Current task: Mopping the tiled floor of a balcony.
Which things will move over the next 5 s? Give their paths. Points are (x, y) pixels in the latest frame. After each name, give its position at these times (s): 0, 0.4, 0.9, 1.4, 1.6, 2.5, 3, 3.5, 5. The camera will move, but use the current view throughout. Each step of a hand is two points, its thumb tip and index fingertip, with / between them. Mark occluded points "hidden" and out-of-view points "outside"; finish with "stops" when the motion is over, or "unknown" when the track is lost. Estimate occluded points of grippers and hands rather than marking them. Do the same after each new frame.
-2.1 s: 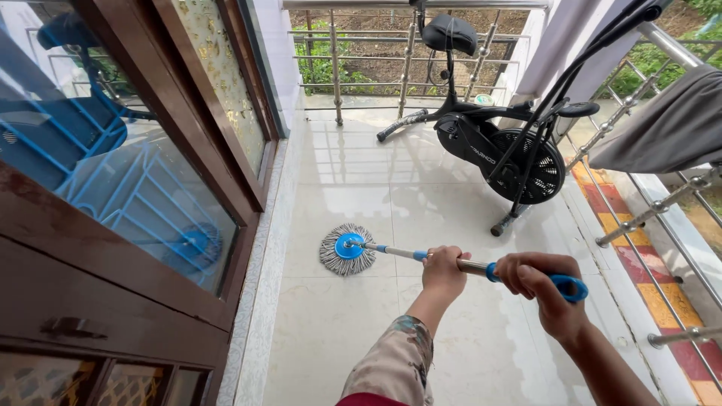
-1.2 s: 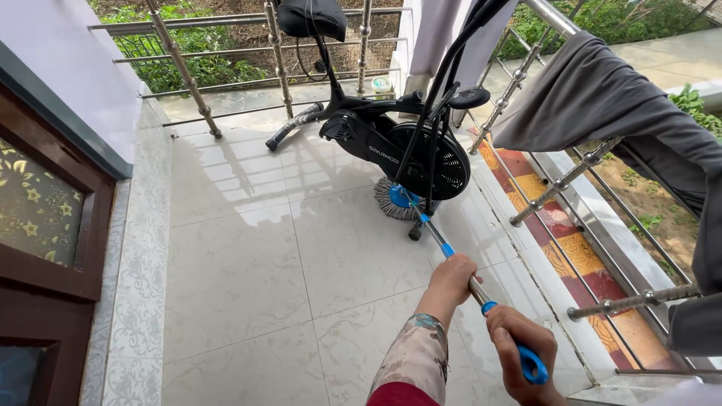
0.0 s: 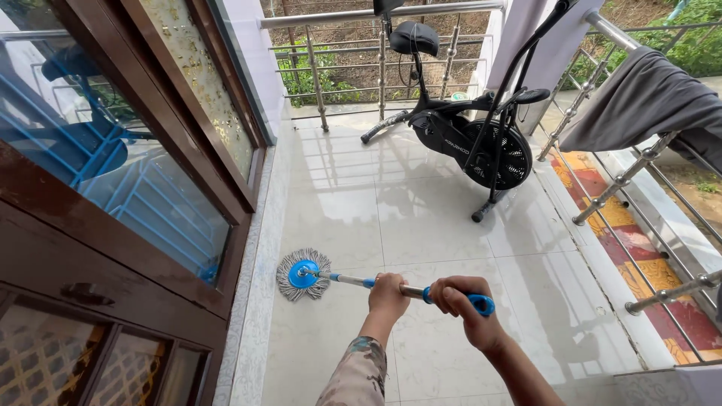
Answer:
blue spin mop: (368, 283) (494, 283) (652, 282) (656, 188) (696, 155) (675, 166) (554, 102) stops
black exercise bike: (470, 135) (470, 135) (470, 135) (470, 135) (470, 135) (470, 135) (470, 135) (470, 135) (402, 111)
left hand: (407, 284)/(404, 291) (545, 288)/(540, 294) (698, 305)/(687, 306) (697, 211)/(686, 209) outside outside outside (579, 15)/outside (345, 51)/(347, 54)
right hand: (449, 291)/(458, 312) (660, 288)/(676, 316) outside outside outside outside outside (581, 59)/(590, 36) (363, 73)/(365, 72)

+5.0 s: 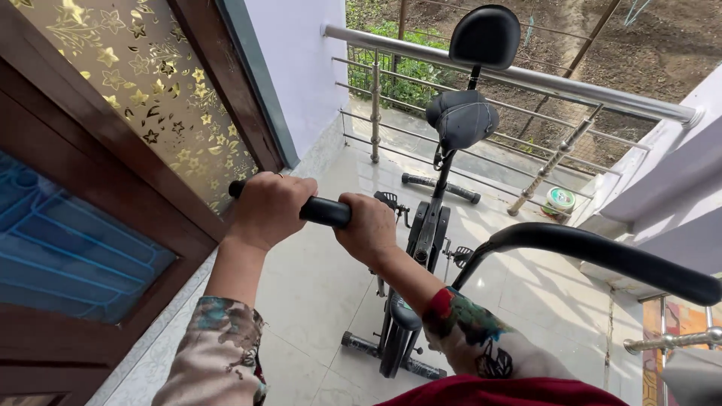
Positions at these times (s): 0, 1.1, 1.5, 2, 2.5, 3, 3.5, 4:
black exercise bike: (426, 237) (418, 261) (416, 261) (414, 257) (378, 244) stops
left hand: (304, 195)/(303, 201) (315, 198)/(300, 207) (307, 204)/(306, 212) (312, 208)/(311, 216) (443, 364)/(448, 328) outside outside outside
right hand: (339, 220)/(343, 219) (528, 286)/(579, 283) (526, 288)/(578, 288) (539, 271)/(587, 277) (527, 345)/(549, 298) outside outside outside

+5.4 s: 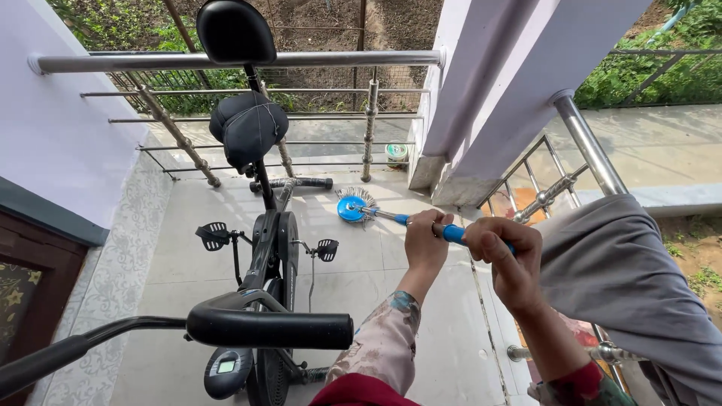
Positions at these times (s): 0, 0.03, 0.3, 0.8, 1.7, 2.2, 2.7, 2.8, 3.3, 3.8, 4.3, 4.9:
blue spin mop: (402, 219) (401, 219) (390, 214) (420, 228) (517, 218) (406, 234) (407, 228) (409, 233) (452, 242) (486, 238) (518, 254) (472, 243)
left hand: (452, 217)/(445, 224) (449, 215)/(442, 222) (431, 219)/(424, 223) (472, 229)/(457, 242) (711, 213)/(647, 242) (440, 233)/(439, 229) (440, 246)/(432, 237) (448, 244)/(437, 245) (486, 253)/(476, 255) (512, 261)/(501, 256) (541, 275)/(532, 272) (511, 251)/(499, 262)
right hand: (491, 231)/(483, 253) (483, 232)/(478, 252) (437, 233)/(442, 254) (497, 247)/(500, 273) outside (468, 230)/(471, 250) (449, 257)/(447, 267) (454, 260)/(452, 273) (505, 267)/(504, 282) (537, 275)/(533, 284) (583, 298)/(579, 305) (533, 280)/(542, 292)

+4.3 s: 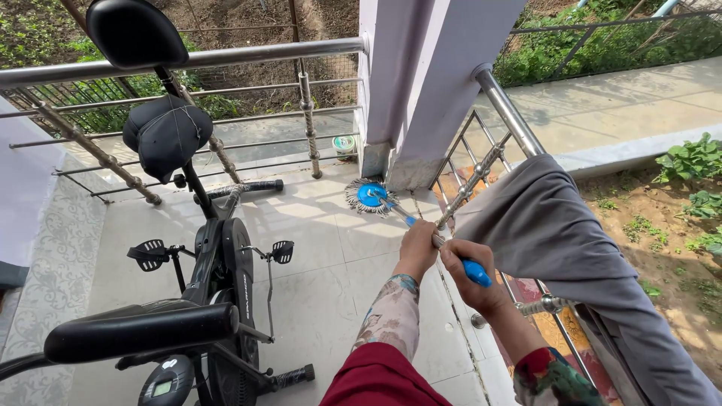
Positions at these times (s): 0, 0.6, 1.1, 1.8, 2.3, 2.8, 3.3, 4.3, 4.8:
blue spin mop: (410, 221) (363, 215) (270, 200) (398, 234) (542, 299) (415, 299) (399, 325) outside outside
left hand: (442, 239)/(435, 237) (408, 219)/(400, 231) (323, 201)/(318, 209) (438, 235)/(431, 236) (578, 316)/(575, 313) (468, 300)/(467, 303) (458, 307)/(452, 319) outside (478, 389)/(472, 400)
right hand: (444, 252)/(445, 260) (391, 240)/(405, 251) (287, 210)/(305, 220) (469, 269)/(474, 280) (706, 372)/(705, 395) (530, 346)/(541, 369) (525, 356)/(538, 379) outside outside

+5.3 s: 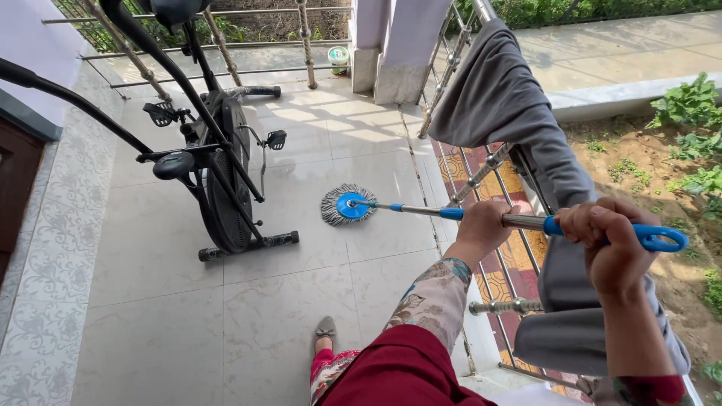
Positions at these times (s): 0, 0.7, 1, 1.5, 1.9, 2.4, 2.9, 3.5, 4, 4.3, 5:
blue spin mop: (451, 213) (480, 300) (371, 285) (370, 343) outside (399, 402) (176, 385) outside outside outside outside
left hand: (522, 207)/(507, 220) (583, 295)/(556, 306) (444, 287)/(441, 290) (448, 324)/(436, 341) outside (495, 401)/outside (276, 343)/(275, 360) outside outside outside outside
right hand: (600, 212)/(600, 242) outside (469, 350)/(469, 371) outside outside outside outside outside outside outside outside

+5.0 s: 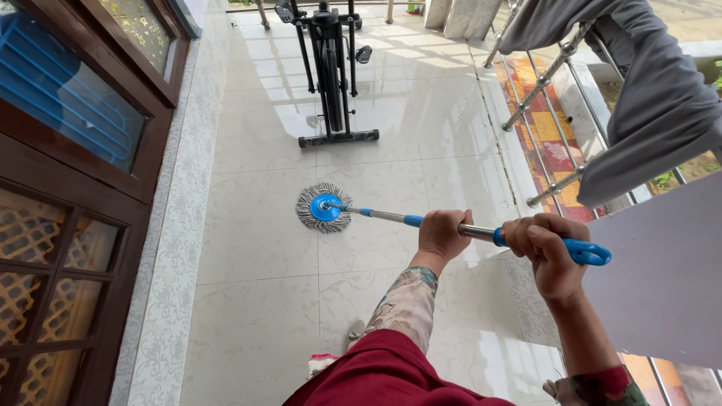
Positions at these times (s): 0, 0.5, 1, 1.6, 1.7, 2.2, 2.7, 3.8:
blue spin mop: (413, 220) (658, 381) (626, 338) (384, 211) (352, 210) (292, 255) (500, 285) (487, 302)
left hand: (473, 213)/(463, 231) outside/(708, 400) (683, 358)/(658, 356) (439, 218)/(429, 227) (408, 211)/(398, 222) (351, 232)/(347, 249) (556, 270)/(542, 289) (545, 304)/(542, 309)
right hand: (540, 232)/(545, 254) outside outside (447, 246)/(452, 264) (411, 240)/(417, 257) (372, 256)/(388, 274) (678, 330)/(680, 358) (650, 362)/(649, 389)

